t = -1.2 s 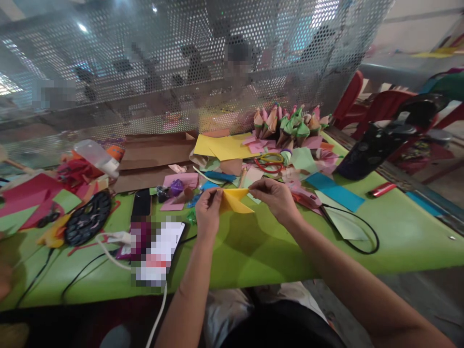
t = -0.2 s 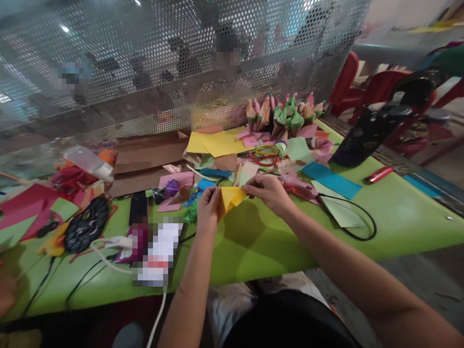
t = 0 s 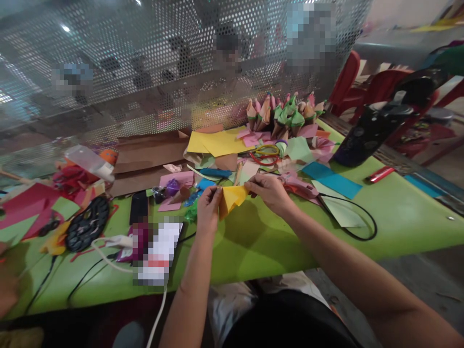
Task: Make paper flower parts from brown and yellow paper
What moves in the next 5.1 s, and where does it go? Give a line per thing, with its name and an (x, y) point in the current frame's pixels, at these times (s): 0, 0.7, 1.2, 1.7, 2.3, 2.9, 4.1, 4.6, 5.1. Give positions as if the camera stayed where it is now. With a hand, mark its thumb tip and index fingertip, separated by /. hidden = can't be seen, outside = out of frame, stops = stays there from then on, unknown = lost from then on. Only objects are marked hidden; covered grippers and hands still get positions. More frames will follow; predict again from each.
folded yellow paper: (233, 198) (243, 206) (246, 211) (240, 207) (241, 207) (234, 198) (231, 197) (236, 201) (233, 203)
left hand: (224, 187)/(222, 192) (234, 193)/(233, 194) (241, 198)/(235, 196) (234, 193)/(231, 194) (235, 194)/(233, 194) (226, 189)/(223, 191) (222, 188)/(221, 190) (231, 192)/(231, 193) (229, 189)/(226, 194)
right hand: (242, 183)/(247, 192) (236, 191)/(240, 195) (236, 195)/(239, 198) (237, 195)/(240, 197) (238, 193)/(241, 200) (243, 179)/(250, 189) (244, 181)/(244, 183) (234, 193)/(238, 194) (236, 191)/(241, 196)

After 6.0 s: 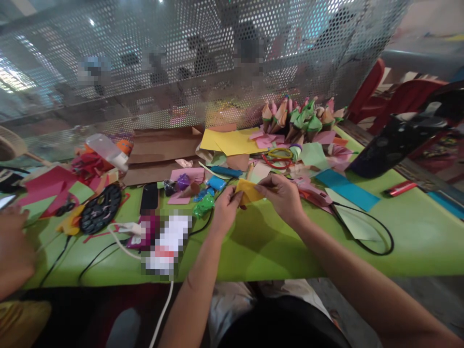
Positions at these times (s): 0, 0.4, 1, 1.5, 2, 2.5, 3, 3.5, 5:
folded yellow paper: (247, 191) (244, 197) (243, 199) (242, 199) (243, 203) (248, 199) (261, 208) (255, 203) (238, 189)
left hand: (248, 191)/(245, 193) (248, 193)/(245, 193) (241, 188)/(237, 193) (236, 186)/(234, 190) (240, 188)/(239, 194) (247, 195)/(247, 197) (248, 198)/(249, 200) (240, 189)/(236, 193) (237, 187)/(235, 189)
right hand: (256, 185)/(259, 191) (250, 189)/(254, 195) (252, 192)/(252, 193) (253, 189)/(256, 194) (252, 193)/(252, 197) (253, 190)/(253, 193) (251, 190)/(255, 192) (253, 189)/(258, 191) (248, 193)/(251, 201)

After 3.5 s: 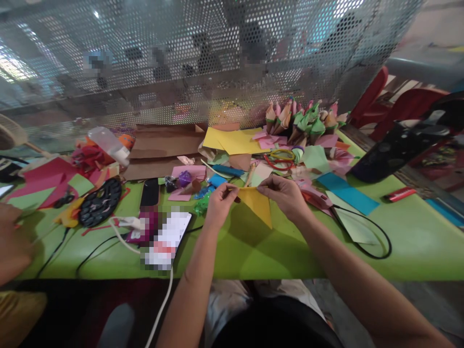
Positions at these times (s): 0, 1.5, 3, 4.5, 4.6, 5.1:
folded yellow paper: (257, 202) (240, 188) (235, 189) (244, 196) (244, 195) (244, 200)
left hand: (242, 187)/(237, 191) (239, 185)/(237, 188) (233, 184)/(232, 188) (247, 189)/(246, 190) stops
right hand: (255, 188)/(260, 190) (250, 192)/(252, 200) (244, 207)/(247, 210) (251, 188)/(257, 194) (251, 188)/(257, 195) (247, 192)/(253, 197)

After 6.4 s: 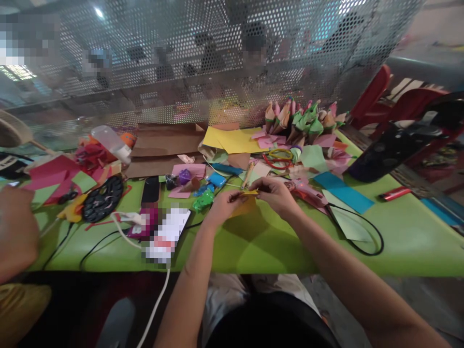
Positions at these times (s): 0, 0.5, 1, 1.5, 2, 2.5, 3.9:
folded yellow paper: (246, 201) (255, 208) (239, 184) (242, 188) (248, 194) (254, 199) (234, 184)
left hand: (248, 197)/(250, 199) (254, 201)/(248, 200) (236, 182)/(232, 188) (237, 184)/(232, 195) (242, 187)/(238, 198) (249, 192)/(246, 201) (228, 180)/(226, 193)
right hand: (252, 195)/(252, 191) (259, 189)/(257, 186) (245, 195)/(250, 197) (243, 194)/(250, 197) (244, 192)/(251, 193) (247, 188)/(257, 192) (251, 166)/(255, 171)

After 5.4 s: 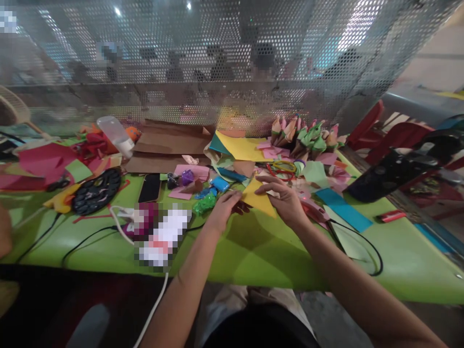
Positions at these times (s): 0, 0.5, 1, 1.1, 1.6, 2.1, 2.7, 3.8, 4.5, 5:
folded yellow paper: (258, 196) (253, 191) (258, 183) (258, 183) (261, 184) (262, 185) (265, 188) (265, 190) (261, 196) (249, 187)
left hand: (245, 190)/(245, 198) (249, 194)/(245, 200) (255, 197)/(256, 199) (257, 198)/(256, 198) (255, 198)/(255, 200) (253, 201)/(256, 203) (252, 194)/(251, 201) (254, 198)/(255, 201) (257, 201)/(257, 201) (247, 192)/(245, 202)
right hand: (260, 194)/(256, 195) (252, 199)/(251, 197) (257, 192)/(260, 193) (257, 192)/(260, 193) (258, 190)/(265, 193) (259, 190)/(270, 181) (263, 187)/(267, 184) (263, 186)/(270, 190) (255, 191)/(263, 198) (248, 196)/(257, 205)

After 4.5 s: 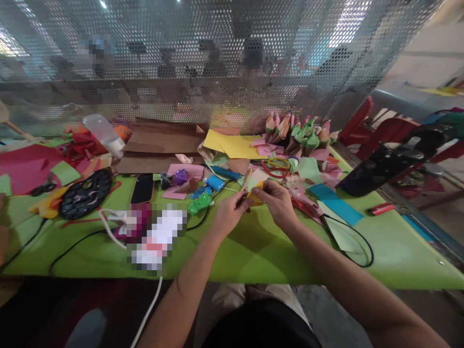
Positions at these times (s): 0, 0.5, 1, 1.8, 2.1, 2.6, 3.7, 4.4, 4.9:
folded yellow paper: (256, 194) (244, 185) (237, 188) (226, 184) (223, 183) (222, 185) (223, 184) (229, 186) (229, 186)
red-handled scissors: hidden hidden hidden hidden (287, 177) (254, 210) (251, 208) (251, 205) (255, 201)
left hand: (252, 199)/(252, 199) (242, 190)/(240, 201) (233, 186)/(231, 199) (221, 183)/(221, 195) (216, 184)/(220, 195) (215, 184)/(220, 194) (218, 182)/(220, 196) (224, 183)/(226, 197) (224, 183)/(226, 197)
right hand: (250, 190)/(258, 195) (243, 194)/(252, 203) (248, 189)/(250, 200) (286, 167)/(278, 157) (275, 187)/(271, 174) (244, 221)/(243, 211) (238, 216)/(241, 212) (237, 210)/(244, 208) (241, 204)/(247, 206)

